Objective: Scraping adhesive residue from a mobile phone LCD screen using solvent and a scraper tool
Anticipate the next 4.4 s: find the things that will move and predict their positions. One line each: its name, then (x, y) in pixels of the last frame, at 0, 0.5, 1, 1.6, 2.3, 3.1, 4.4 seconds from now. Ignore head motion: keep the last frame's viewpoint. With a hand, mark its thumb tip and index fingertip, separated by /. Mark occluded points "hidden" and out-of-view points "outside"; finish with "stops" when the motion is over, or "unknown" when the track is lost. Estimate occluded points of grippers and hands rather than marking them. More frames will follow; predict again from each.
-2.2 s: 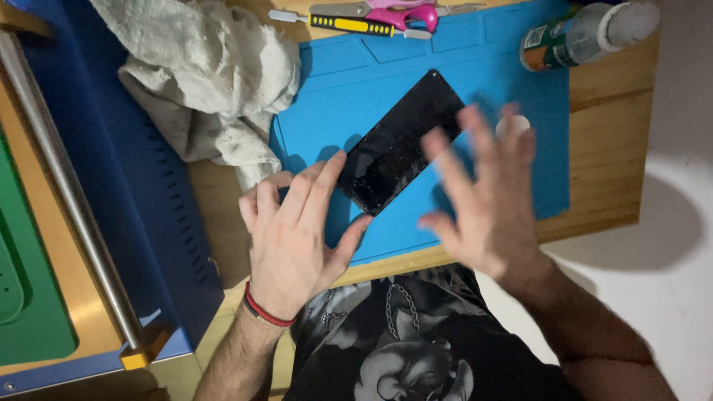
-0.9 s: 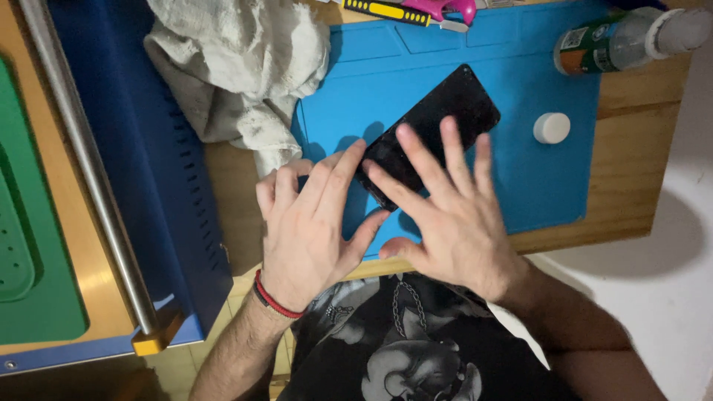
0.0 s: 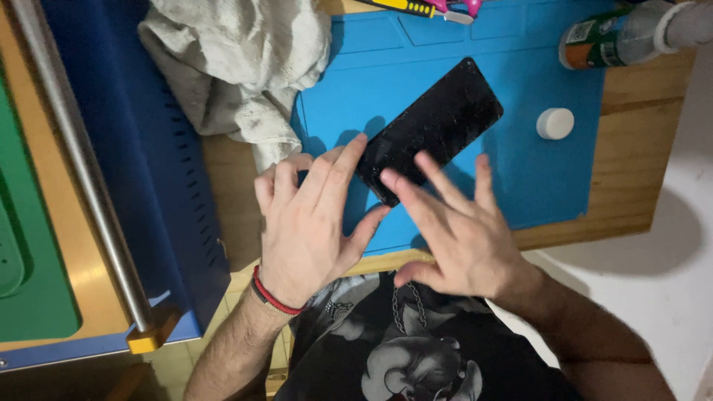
plastic solvent bottle with green and orange label: (624, 36) (624, 36) (624, 36) (624, 36) (532, 120) (465, 121) (633, 21)
right hand: (395, 266)/(415, 160) (411, 295)/(417, 187) (409, 273)/(431, 147) (592, 125)/(656, 91) (540, 111)/(547, 74) (478, 100)/(458, 106) (399, 201)/(426, 117)

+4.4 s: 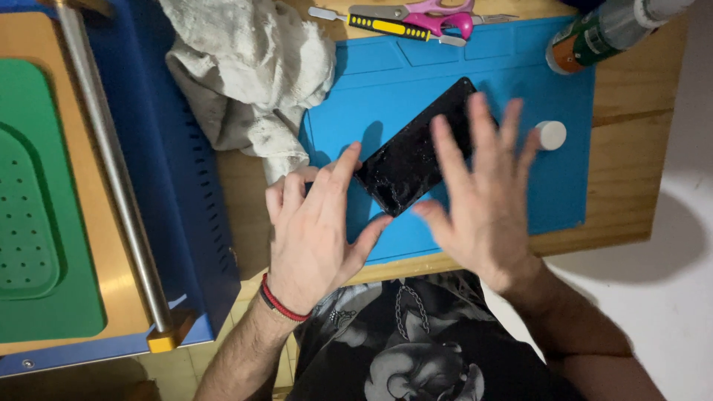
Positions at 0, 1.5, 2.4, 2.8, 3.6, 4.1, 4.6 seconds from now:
black phone LCD screen: (420, 147) (443, 146) stops
left hand: (393, 217)/(352, 144) (409, 218)/(358, 152) (414, 217)/(360, 153) (416, 217)/(362, 150) (419, 218)/(363, 148) (420, 223)/(368, 151) (422, 225)/(385, 160)
right hand: (399, 210)/(423, 131) (439, 215)/(450, 124) (440, 253)/(435, 171) (449, 273)/(430, 202) (442, 181)/(462, 89) (451, 178)/(471, 97) (428, 254)/(422, 176)

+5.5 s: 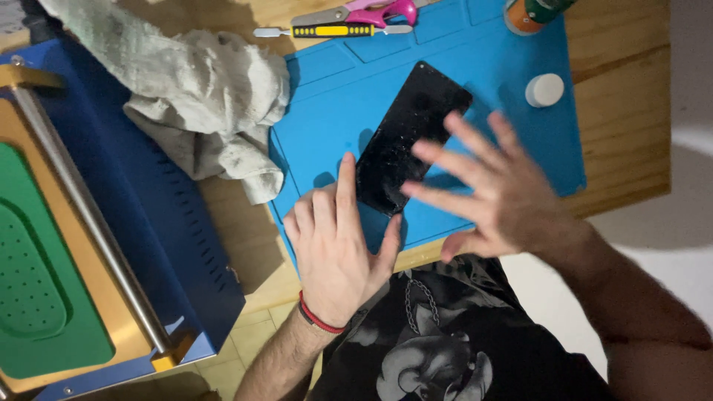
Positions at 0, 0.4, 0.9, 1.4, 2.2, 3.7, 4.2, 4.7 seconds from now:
left hand: (400, 217)/(345, 156) (399, 218)/(342, 155) (398, 217)/(342, 155) (399, 216)/(343, 154) (401, 216)/(343, 152) (401, 215)/(343, 151) (401, 216)/(344, 153) (402, 234)/(339, 163)
right hand: (442, 255)/(404, 177) (449, 235)/(400, 155) (472, 248)/(408, 173) (471, 262)/(440, 175) (442, 222)/(445, 151) (455, 270)/(469, 204) (447, 286)/(449, 217) (430, 288)/(384, 211)

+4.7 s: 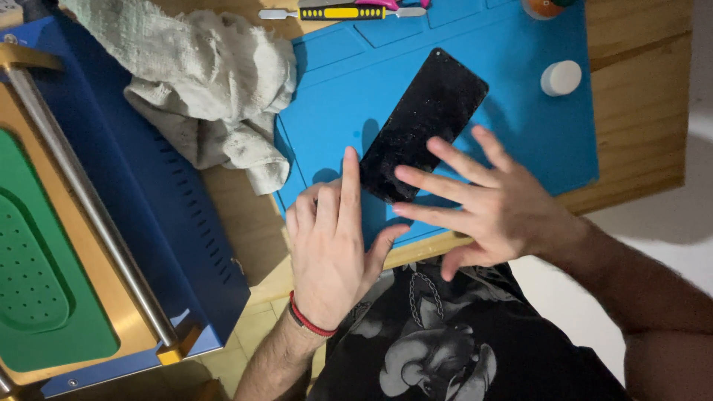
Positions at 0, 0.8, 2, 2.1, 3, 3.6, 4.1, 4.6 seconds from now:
yellow and black scraper tool: (343, 12) (343, 12) (343, 12) (343, 12) (343, 12) (349, 8) (376, 45) (462, 231)
left hand: (411, 227)/(348, 153) (412, 225)/(346, 149) (414, 226)/(351, 149) (412, 231)/(352, 158) (381, 223)/(349, 199) (384, 223)/(357, 194) (378, 232)/(345, 216) (443, 230)/(429, 240)
right hand: (439, 281)/(393, 203) (433, 187)/(432, 95) (372, 151)/(366, 87) (292, 143)/(253, 55) (360, 32)/outside (336, 23)/outside (393, 48)/(372, 43) (480, 235)/(477, 227)

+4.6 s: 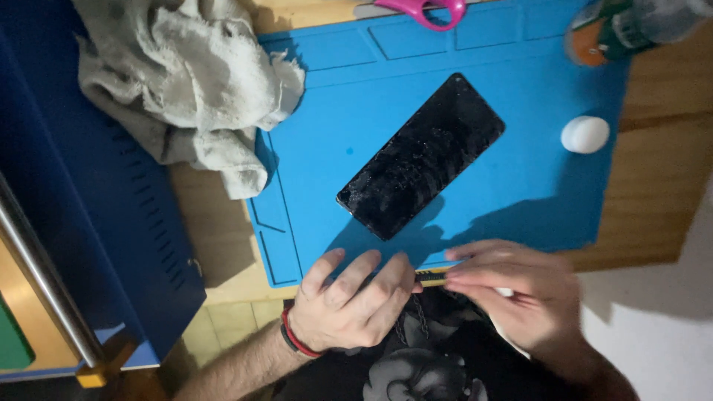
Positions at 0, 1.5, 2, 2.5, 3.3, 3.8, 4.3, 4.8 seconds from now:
black phone LCD screen: (421, 156) (417, 163) (418, 170) (421, 170) (422, 168) (421, 166) stops
yellow and black scraper tool: (437, 276) (546, 102) (537, 109) (535, 128) (541, 129) (530, 149) (490, 194) (540, 107)
left hand: (416, 278)/(400, 282) (410, 250)/(348, 211) (410, 275)/(408, 266) (399, 275)/(411, 261) (396, 271)/(411, 257) (395, 267)/(410, 256) (395, 271)/(409, 257) (422, 293)/(399, 274)
right hand: (454, 285)/(453, 278) (473, 124)/(494, 107) (464, 128)/(486, 119) (455, 147)/(474, 150) (461, 138)/(491, 129) (449, 157)/(468, 166) (426, 190)/(448, 180) (465, 120)/(491, 105)

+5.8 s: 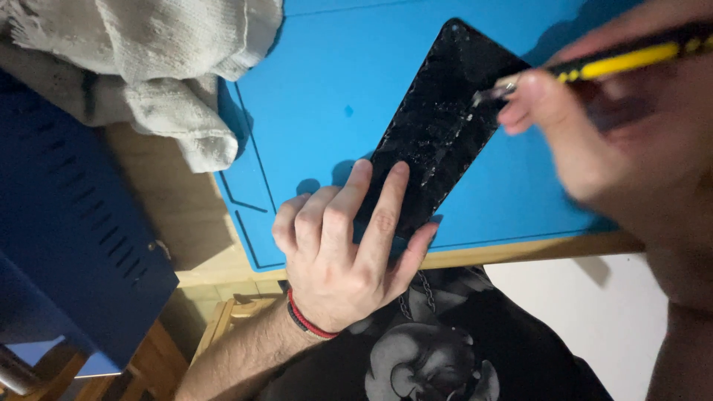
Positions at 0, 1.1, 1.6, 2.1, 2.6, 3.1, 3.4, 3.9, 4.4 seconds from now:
yellow and black scraper tool: (633, 58) (531, 165) (548, 158) (566, 147) (647, 48) (645, 44) (626, 69) (563, 140) (636, 47)
left hand: (436, 226)/(400, 168) (436, 228)/(400, 167) (433, 227)/(399, 167) (433, 229)/(401, 167) (437, 243)/(394, 175) (418, 236)/(402, 192) (416, 239)/(394, 193) (418, 237)/(372, 220) (418, 240)/(394, 179)
right hand: (506, 81)/(543, 84) (451, 152)/(472, 159) (448, 151)/(478, 143) (458, 134)/(492, 140) (525, 58)/(568, 46) (497, 76)/(529, 84) (492, 88)/(526, 88) (452, 129)/(495, 121) (512, 54)/(558, 48)

